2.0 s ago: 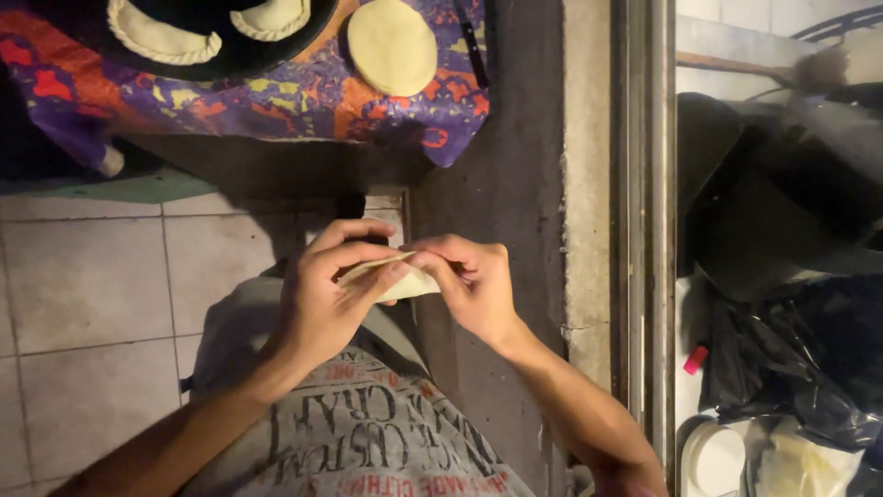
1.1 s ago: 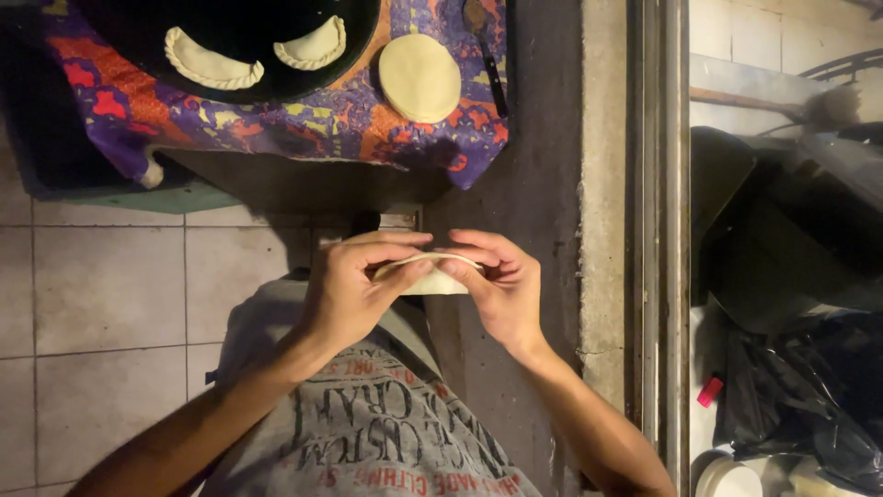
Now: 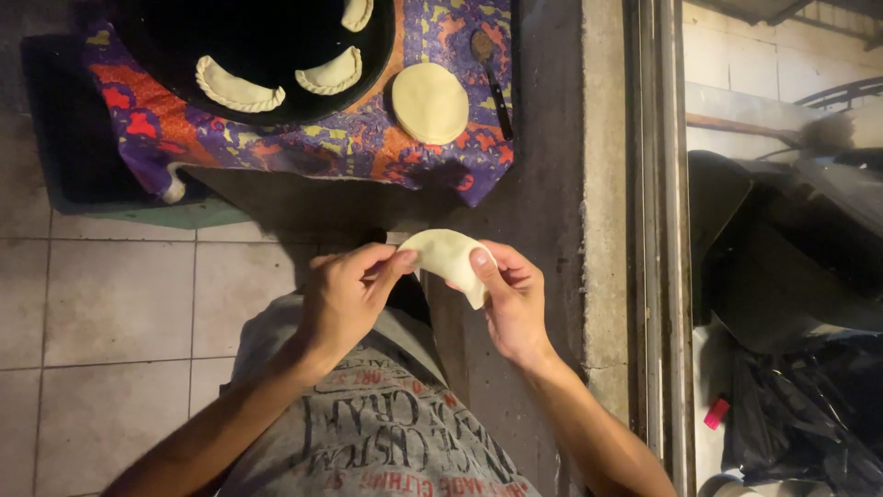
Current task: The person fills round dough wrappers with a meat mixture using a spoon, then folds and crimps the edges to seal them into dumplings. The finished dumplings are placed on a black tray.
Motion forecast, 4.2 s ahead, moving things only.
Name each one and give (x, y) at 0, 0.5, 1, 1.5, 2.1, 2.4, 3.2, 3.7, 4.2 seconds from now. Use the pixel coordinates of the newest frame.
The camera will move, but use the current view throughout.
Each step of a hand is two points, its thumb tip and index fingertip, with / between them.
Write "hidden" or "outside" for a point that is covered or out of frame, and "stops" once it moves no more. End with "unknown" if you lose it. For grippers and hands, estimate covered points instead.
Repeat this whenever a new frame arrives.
folded dough dumpling: (444, 258) (438, 281) (434, 281) (442, 270) (444, 275) (440, 270) (410, 271) (426, 271) (443, 259)
left hand: (413, 255)/(404, 265) (428, 263)/(427, 257) (319, 264)/(326, 239) (360, 285)/(362, 237) (429, 263)/(427, 260) (427, 262)/(427, 255) (401, 261)/(395, 254) (409, 265)/(406, 252) (411, 269)/(401, 243)
right hand: (475, 251)/(468, 242) (455, 272)/(454, 261) (458, 271)/(464, 246) (475, 261)/(480, 239) (456, 266)/(457, 254) (462, 262)/(461, 245) (444, 280)/(433, 250) (457, 266)/(445, 242) (479, 255)/(456, 244)

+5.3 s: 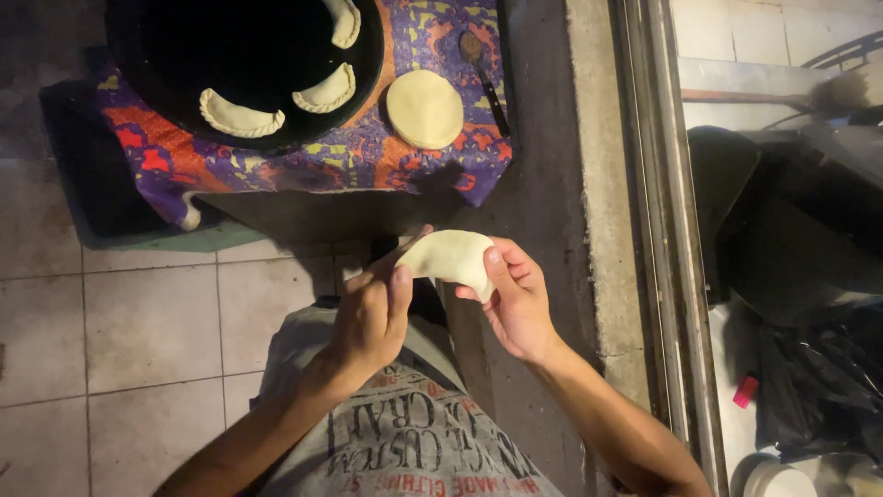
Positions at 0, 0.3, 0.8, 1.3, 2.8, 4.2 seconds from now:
folded dough dumpling: (450, 257) (424, 260) (392, 241) (399, 241) stops
left hand: (404, 270)/(428, 228) (448, 276)/(460, 271) (404, 253)/(398, 242) (399, 264)/(399, 251) (423, 267)/(409, 260) (413, 258)/(406, 268)
right hand: (493, 251)/(472, 242) (471, 267)/(459, 252) (436, 300)/(432, 293) (430, 305)/(430, 301) (434, 291)/(430, 288) (442, 291)/(450, 276)

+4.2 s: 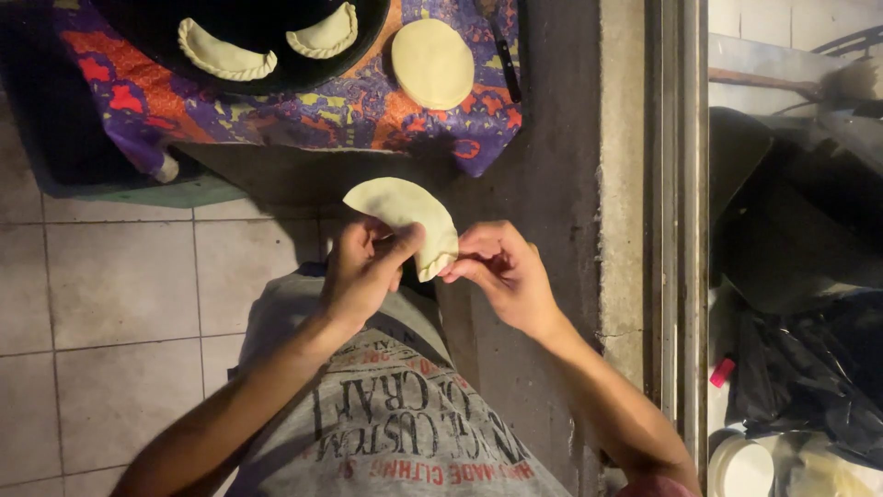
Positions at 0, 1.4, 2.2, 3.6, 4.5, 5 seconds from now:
folded dough dumpling: (410, 215) (431, 255) (421, 249) (421, 255) (414, 261) (415, 268)
left hand: (421, 228)/(411, 238) (430, 247)/(418, 274) (418, 250)/(411, 265) (432, 270)/(419, 277) (433, 279)/(398, 289) (421, 271)/(434, 275)
right hand: (452, 265)/(461, 250) (456, 290)/(444, 290) (456, 277)/(446, 271) (449, 273)/(460, 251) (440, 279)/(431, 272) (452, 286)/(440, 286)

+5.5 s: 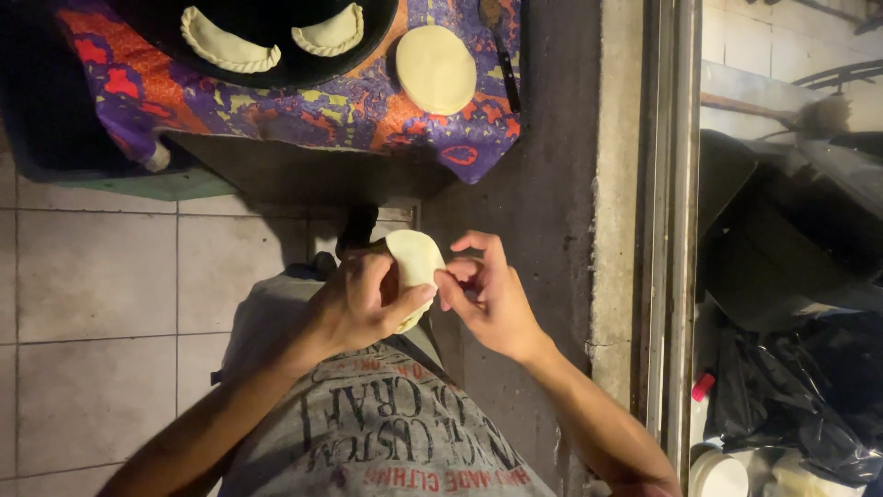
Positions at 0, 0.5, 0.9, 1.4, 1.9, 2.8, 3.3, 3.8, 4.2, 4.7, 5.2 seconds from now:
folded dough dumpling: (417, 272) (413, 285) (412, 284) (413, 311) (416, 281) (411, 292) (405, 280) (418, 287) (413, 301) (421, 302) (413, 321)
left hand: (422, 288)/(388, 291) (426, 295)/(429, 290) (422, 297)/(407, 300) (420, 309)/(437, 320) (423, 281)/(437, 288) (414, 260)/(419, 289) (404, 250)/(410, 275) (421, 271)/(409, 290) (421, 269)/(441, 286) (428, 279)/(421, 308) (428, 294)/(441, 326)
right hand: (438, 280)/(453, 250) (443, 295)/(435, 299) (435, 284)/(452, 260) (454, 316)/(446, 317) (438, 298)/(425, 298) (439, 288)/(429, 290) (443, 279)/(432, 268) (438, 281)/(444, 262) (449, 284)/(442, 284) (446, 288)/(455, 266) (456, 311)/(446, 315)

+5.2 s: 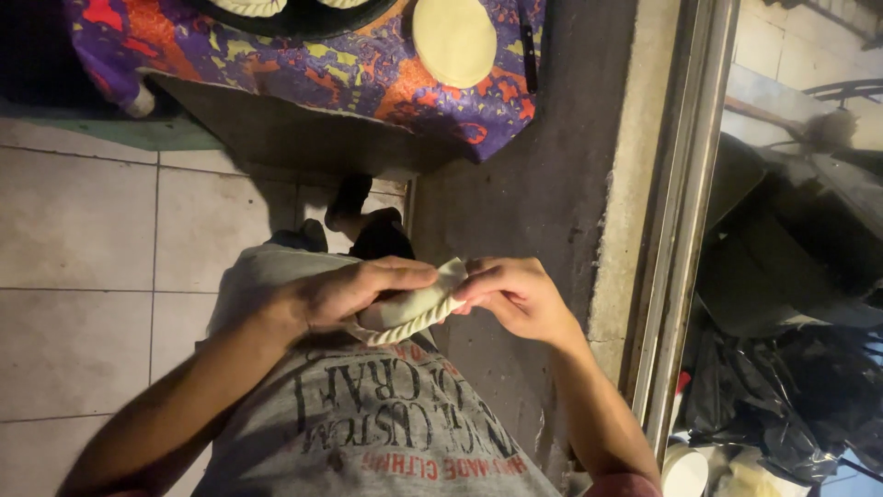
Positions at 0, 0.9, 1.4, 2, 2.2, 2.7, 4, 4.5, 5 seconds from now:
folded dough dumpling: (418, 305) (411, 320) (424, 303) (422, 313) (427, 312) (431, 333) outside outside outside
left hand: (436, 278)/(446, 311) (447, 300)/(431, 325) (447, 281)/(433, 295) (451, 293)/(427, 306) (441, 289)/(445, 288) (450, 300)/(427, 323) outside outside (456, 47)/(463, 2)
right hand: (465, 298)/(454, 301) (464, 300)/(451, 300) (457, 277)/(472, 253) (457, 283)/(453, 268) (459, 291)/(469, 254) (461, 302)/(456, 299) (504, 231)/(483, 242) (506, 214)/(496, 221) (520, 202)/(511, 195)

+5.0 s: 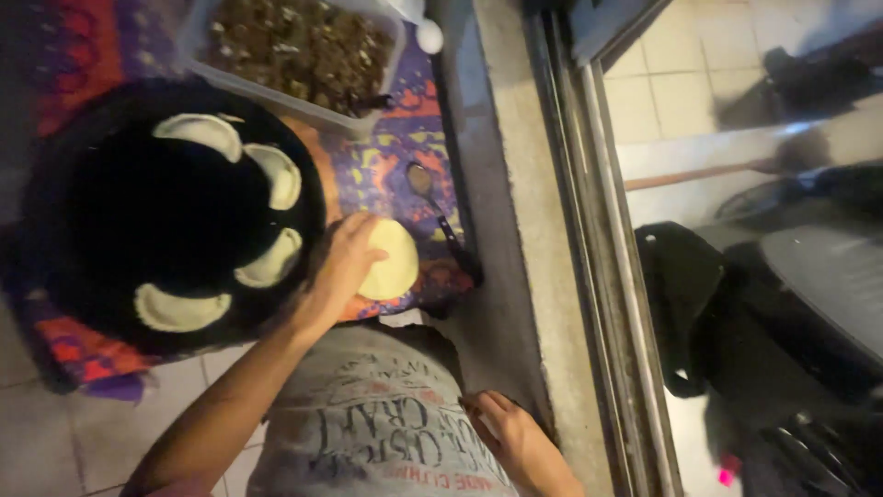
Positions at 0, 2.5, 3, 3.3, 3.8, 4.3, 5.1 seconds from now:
round dough wrapper: (385, 260) (310, 343) (78, 321) (118, 252) (67, 112) (142, 101) (215, 105)
black-handled metal spoon: (373, 104) (373, 104) (373, 104) (373, 104) (373, 104) (358, 19) (334, 66)
left hand: (387, 253)/(381, 219) outside (94, 336)/(114, 316) (114, 305)/(149, 210) (33, 99)/(147, 71) (122, 76)/(192, 65) (195, 90)/(219, 62)
right hand: (467, 416)/(460, 406) (326, 358)/(340, 347) (118, 320)/(137, 295) (185, 260)/(175, 224) (333, 98)/(361, 78) (414, 36)/(400, 23) (344, 71)/(344, 66)

